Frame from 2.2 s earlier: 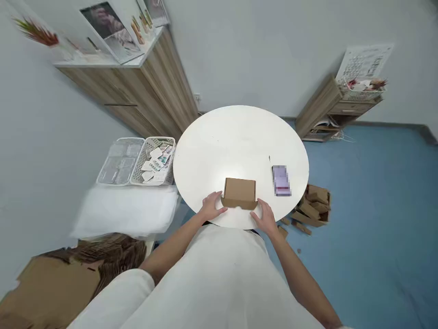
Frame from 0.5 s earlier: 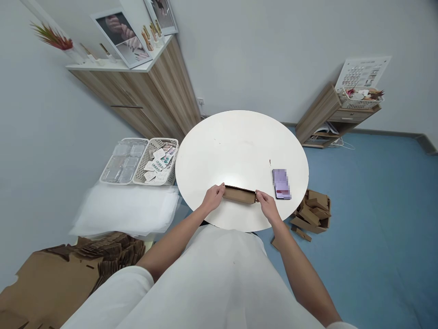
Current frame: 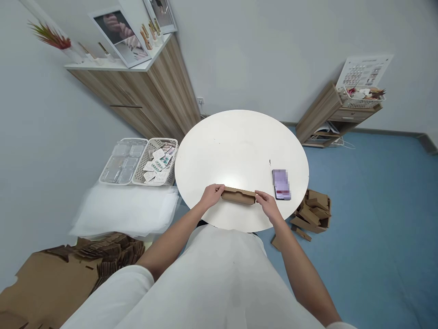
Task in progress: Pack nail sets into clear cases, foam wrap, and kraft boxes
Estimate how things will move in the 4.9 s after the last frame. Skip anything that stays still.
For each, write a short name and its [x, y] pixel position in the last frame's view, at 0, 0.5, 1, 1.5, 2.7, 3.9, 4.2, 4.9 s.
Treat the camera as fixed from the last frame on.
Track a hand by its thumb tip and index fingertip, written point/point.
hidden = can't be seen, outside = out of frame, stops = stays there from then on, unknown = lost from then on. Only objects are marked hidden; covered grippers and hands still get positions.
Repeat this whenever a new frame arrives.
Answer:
small kraft cardboard box: [239, 196] [237, 196] [235, 198] [232, 204] [261, 217] hidden hidden hidden
left hand: [223, 187]/[225, 192] [223, 194]/[221, 189] [221, 196]/[221, 190] [222, 207]/[216, 195] [253, 206]/[249, 200] [289, 215]/[284, 209] [242, 211]/[240, 206] [186, 223]/[185, 219]
right hand: [257, 195]/[255, 191] [254, 198]/[253, 194] [251, 202]/[250, 193] [243, 213]/[249, 205] [276, 220]/[279, 216] [315, 225]/[316, 218] [267, 209]/[266, 205] [208, 211]/[207, 208]

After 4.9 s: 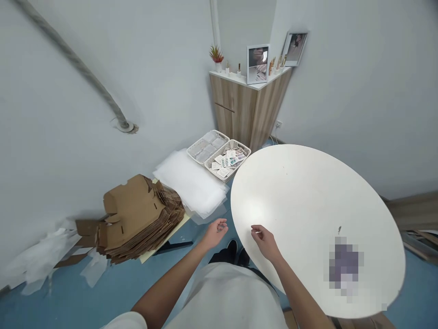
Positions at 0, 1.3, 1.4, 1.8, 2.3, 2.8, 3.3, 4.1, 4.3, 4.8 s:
card of green press-on nails: hidden [224, 162] [224, 163] [225, 164] [236, 170] [248, 204] [246, 202] [246, 197] [245, 192] [243, 190]
left hand: [229, 226]/[227, 221] [225, 167]/[222, 162] [225, 167]/[222, 163] [225, 167]/[222, 163] [235, 174]/[236, 165] [242, 213]/[245, 203] [242, 210]/[243, 201] [236, 203]/[245, 199] [235, 199]/[243, 195] [234, 191]/[245, 186]
right hand: [253, 232]/[251, 227] [228, 165]/[228, 158] [228, 165]/[229, 159] [227, 165]/[230, 160] [242, 172]/[243, 174] [253, 209]/[253, 211] [248, 215]/[250, 211] [241, 213]/[245, 204] [243, 207]/[248, 197] [240, 205]/[245, 200]

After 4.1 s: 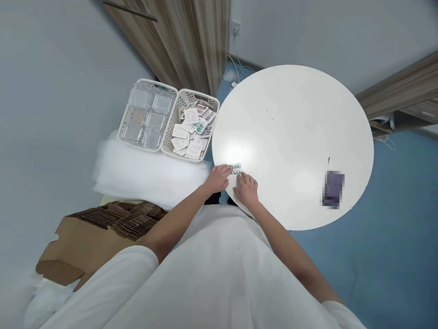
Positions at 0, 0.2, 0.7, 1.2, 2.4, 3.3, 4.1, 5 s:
card of green press-on nails: [235, 170] [232, 164] [230, 162] [232, 157] [230, 151] stops
left hand: [227, 181]/[236, 172] [224, 177]/[231, 168] [219, 169]/[229, 156] [218, 172]/[226, 159] [218, 171]/[225, 159] [215, 179]/[222, 170] [197, 201]/[200, 189] [127, 206]/[129, 190]
right hand: [236, 188]/[237, 176] [236, 180]/[237, 167] [232, 181]/[234, 171] [234, 168]/[240, 156] [228, 172]/[232, 161] [241, 182]/[239, 175] [228, 195]/[221, 193] [156, 171]/[157, 168]

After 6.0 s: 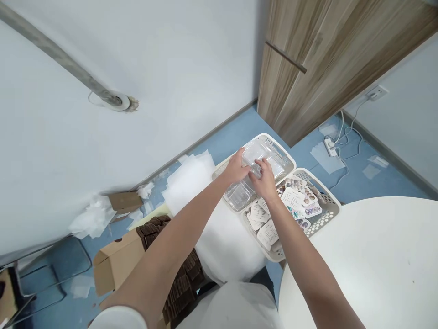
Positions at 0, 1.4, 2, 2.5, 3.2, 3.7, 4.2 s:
clear hinged plastic case: [252, 170] outside outside outside outside outside outside
left hand: [248, 168]/[245, 149] outside outside outside outside outside outside
right hand: [250, 173]/[254, 161] outside outside outside outside outside outside

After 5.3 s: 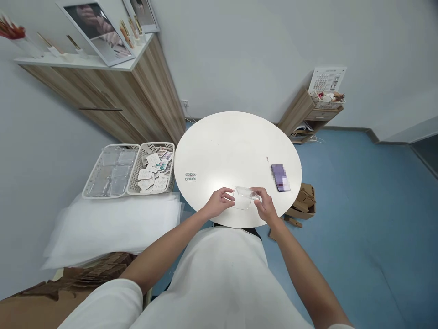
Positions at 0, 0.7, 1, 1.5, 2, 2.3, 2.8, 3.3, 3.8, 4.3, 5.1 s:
clear hinged plastic case: [243, 199] [241, 189] [241, 189] [239, 189] [239, 186] stops
left hand: [235, 204]/[233, 193] [236, 198]/[232, 197] [236, 198]/[234, 197] [232, 199]/[232, 196] [234, 200]/[231, 196] [235, 198]/[231, 193] [236, 199]/[229, 194] [227, 208]/[223, 205] [192, 195]/[190, 191] [188, 187]/[186, 176] [187, 185]/[187, 174]
right hand: [255, 200]/[251, 192] [256, 189]/[253, 183] [247, 203]/[247, 193] [243, 204]/[244, 195] [245, 199]/[245, 194] [246, 195]/[245, 191] [247, 196]/[246, 190] [251, 197]/[248, 197] [220, 192]/[219, 194] [201, 189]/[201, 181] [198, 184]/[198, 175]

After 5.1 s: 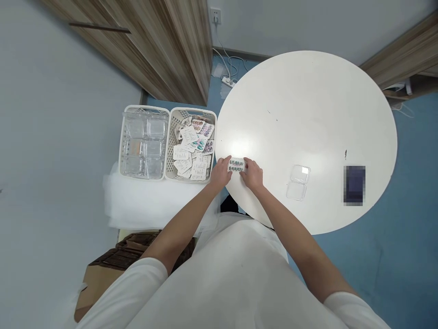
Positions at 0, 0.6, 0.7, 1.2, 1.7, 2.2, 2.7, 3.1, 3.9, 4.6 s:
card of green press-on nails: [236, 165] [244, 175] [248, 179] [276, 197] [294, 200] [296, 192] [295, 190] [295, 190] [297, 191] [298, 212]
clear hinged plastic case: [298, 183] [298, 183] [298, 183] [298, 183] [298, 183] [298, 183] [298, 183] [298, 183] [297, 183] [298, 202]
left hand: [230, 172]/[231, 157] [236, 182]/[239, 164] [240, 185]/[243, 167] [265, 203]/[274, 188] [284, 206]/[289, 191] [285, 198]/[291, 183] [283, 196]/[289, 182] [285, 198]/[291, 181] [289, 193]/[285, 184] [289, 203]/[281, 198]
right hand: [243, 172]/[244, 160] [249, 183]/[252, 166] [254, 187]/[257, 169] [280, 206]/[285, 190] [298, 208]/[300, 193] [300, 200]/[301, 185] [297, 198]/[299, 185] [298, 198]/[299, 185] [301, 202]/[303, 187] [304, 220]/[308, 206]

